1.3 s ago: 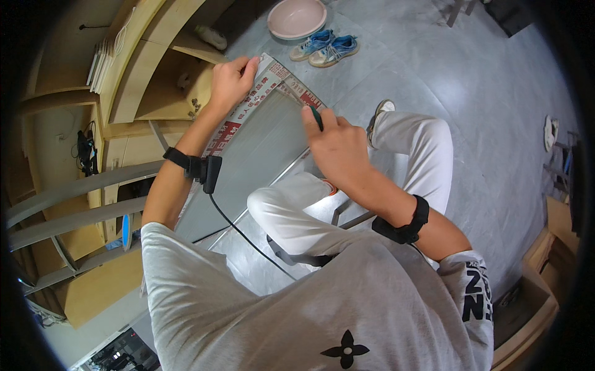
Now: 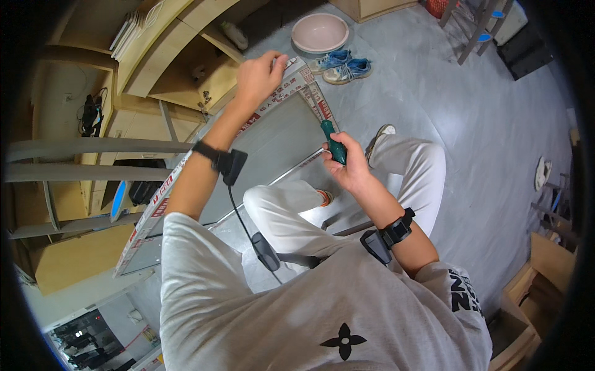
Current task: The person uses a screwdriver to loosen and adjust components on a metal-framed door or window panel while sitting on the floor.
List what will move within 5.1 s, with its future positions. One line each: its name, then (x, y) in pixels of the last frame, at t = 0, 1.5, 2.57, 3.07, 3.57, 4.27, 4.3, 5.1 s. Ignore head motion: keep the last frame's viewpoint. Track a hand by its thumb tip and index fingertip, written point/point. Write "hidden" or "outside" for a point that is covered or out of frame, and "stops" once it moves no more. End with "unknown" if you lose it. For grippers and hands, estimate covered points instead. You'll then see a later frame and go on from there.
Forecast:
green-handled screwdriver: (328, 130) (328, 124) (336, 120) (335, 116) (332, 120) (327, 121) stops
left hand: (288, 57)/(282, 61) (319, 99)/(325, 107) (320, 90)/(329, 97) (319, 89)/(327, 95) (316, 87)/(323, 96) (313, 85)/(320, 95) stops
right hand: (335, 133)/(330, 140) (333, 144)/(340, 127) (337, 131)/(342, 121) (339, 129)/(343, 112) (341, 124)/(335, 121) (335, 121)/(327, 121) (334, 121)/(327, 120) (330, 132)/(331, 114)

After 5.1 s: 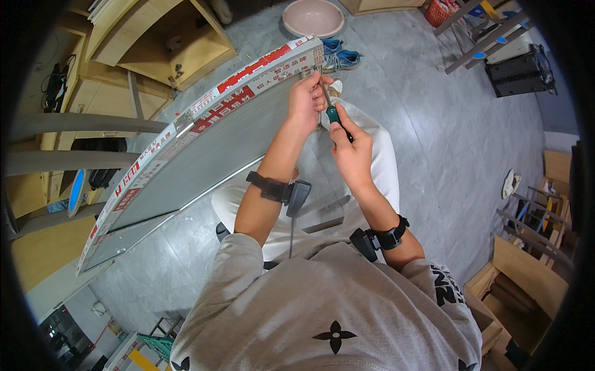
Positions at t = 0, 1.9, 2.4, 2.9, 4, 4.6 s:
green-handled screwdriver: (332, 112) (340, 109) (338, 108) (338, 108) (339, 106) (334, 128)
left hand: (316, 71)/(328, 81) (318, 67)/(328, 70) (319, 65)/(327, 70) (319, 65)/(324, 66) (314, 74)/(324, 80) (285, 154)/(285, 149)
right hand: (334, 124)/(337, 105) (354, 111)/(345, 111) (343, 119)/(344, 104) (343, 126)/(349, 101) (339, 114)/(343, 100) (337, 135)/(337, 119)

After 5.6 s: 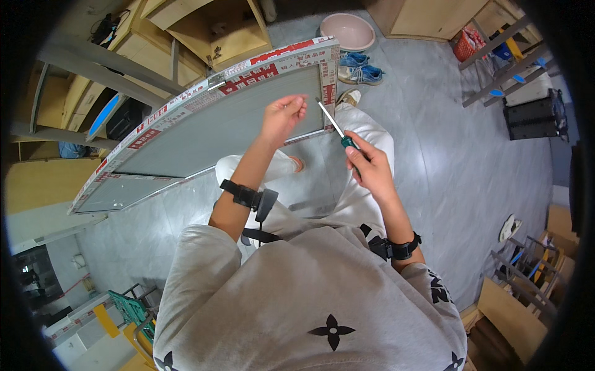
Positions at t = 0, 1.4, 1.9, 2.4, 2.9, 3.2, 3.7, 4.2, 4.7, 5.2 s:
green-handled screwdriver: (346, 140) (357, 98) (354, 90) (355, 79) (350, 93) (350, 92) (350, 90) (353, 85) (352, 93) (343, 83)
left hand: (299, 99)/(305, 98) (336, 57)/(343, 59) (333, 54)/(341, 54) (336, 52)/(345, 50) (342, 57)/(345, 56) (342, 56)/(348, 55) (346, 61)/(350, 60) (344, 57)/(349, 56) (344, 60)/(349, 59) (333, 52)/(340, 49)
right hand: (349, 150)/(346, 135) (359, 110)/(365, 94) (355, 100)/(361, 85) (362, 89)/(362, 71) (357, 123)/(374, 100) (357, 115)/(356, 110) (352, 100)/(358, 94) (353, 103)/(366, 86) (352, 107)/(358, 95) (356, 90)/(350, 99)

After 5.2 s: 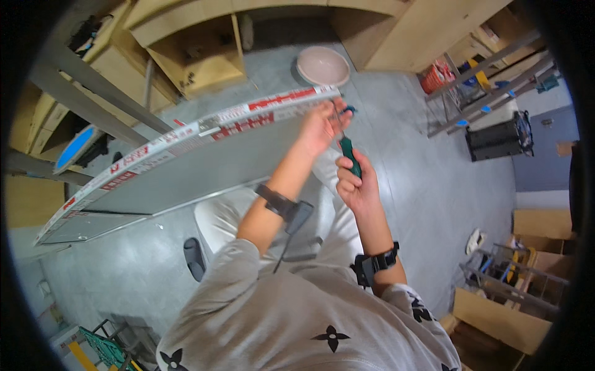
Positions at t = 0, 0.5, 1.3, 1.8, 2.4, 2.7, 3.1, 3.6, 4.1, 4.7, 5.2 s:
green-handled screwdriver: (345, 142) (350, 149) (350, 146) (348, 156) (345, 150) (352, 146) (351, 146) (355, 147) (348, 146) (352, 140) (355, 143)
left hand: (332, 104)/(339, 102) (338, 107)/(342, 105) (344, 104)/(347, 102) (337, 105)/(340, 104) (339, 111)/(345, 111) (344, 113)/(352, 113) (343, 117)/(347, 114) (344, 113)/(349, 115) (343, 115)/(347, 117) (244, 170)/(252, 169) (67, 181)/(65, 175)
right hand: (357, 150)/(351, 158) (349, 159)/(352, 146) (356, 152)/(347, 146) (345, 177)/(352, 162) (346, 174)/(352, 163) (364, 161)/(347, 158) (352, 163)/(360, 148) (351, 155)/(356, 144) (347, 151)/(346, 152) (360, 140)/(347, 141) (363, 146)/(350, 144)

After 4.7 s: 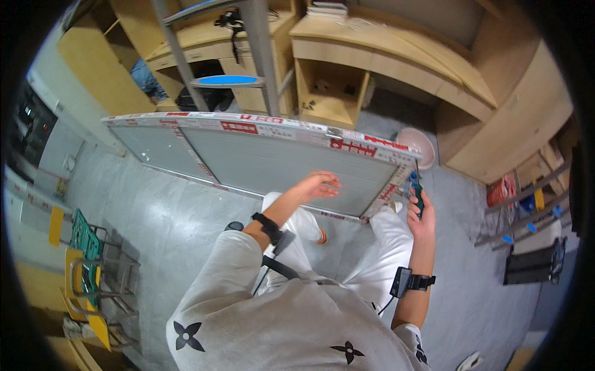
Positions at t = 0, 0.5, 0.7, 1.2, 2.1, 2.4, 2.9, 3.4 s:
green-handled screwdriver: (418, 188) (420, 193) (423, 200) (430, 198) (331, 149) (340, 156) (257, 146) (148, 171)
small metal screw: hidden hidden hidden hidden (223, 168) (233, 186) (188, 172) (130, 178)
left hand: (333, 175)/(337, 178) (190, 93)/(190, 88) (186, 86)/(187, 79) (190, 90)/(190, 89) (212, 173)/(222, 167) (219, 187)/(228, 178) (177, 174)/(185, 169) (128, 180)/(132, 177)
right hand: (425, 190)/(415, 188) (425, 197)/(415, 193) (428, 203)/(418, 200) (436, 196)/(428, 201) (352, 146)/(332, 152) (363, 151)/(341, 160) (268, 130)/(261, 160) (145, 172)/(158, 169)

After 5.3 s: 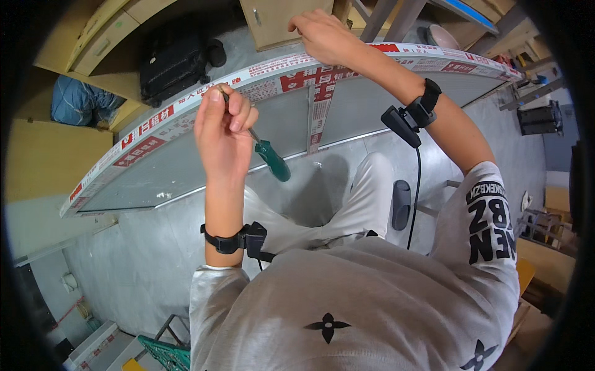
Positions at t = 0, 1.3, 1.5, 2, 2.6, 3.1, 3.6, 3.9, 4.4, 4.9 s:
green-handled screwdriver: (262, 147) (353, 138) (354, 138) (355, 138) (359, 136) (352, 139) (356, 136) (356, 135) (353, 134) (352, 136)
small metal screw: (221, 89) (324, 82) (325, 82) (326, 82) (330, 90) (328, 91) (329, 91) (328, 89) (327, 89) (323, 89)
left hand: (213, 88)/(231, 92) (325, 82)/(329, 81) (322, 80)/(328, 80) (324, 80)/(329, 81) (334, 91)/(345, 88) (340, 101)/(352, 103) (340, 100)/(349, 102) (344, 98)/(349, 103) (340, 97)/(350, 95) (343, 94)/(349, 89)
right hand: (309, 30)/(297, 25) (357, 162)/(363, 142) (358, 161)/(364, 140) (356, 162)/(365, 142) (365, 156)/(373, 134) (361, 177)/(373, 158) (365, 176)/(377, 157) (363, 165)/(363, 138) (356, 162)/(365, 133) (359, 163)/(368, 138)

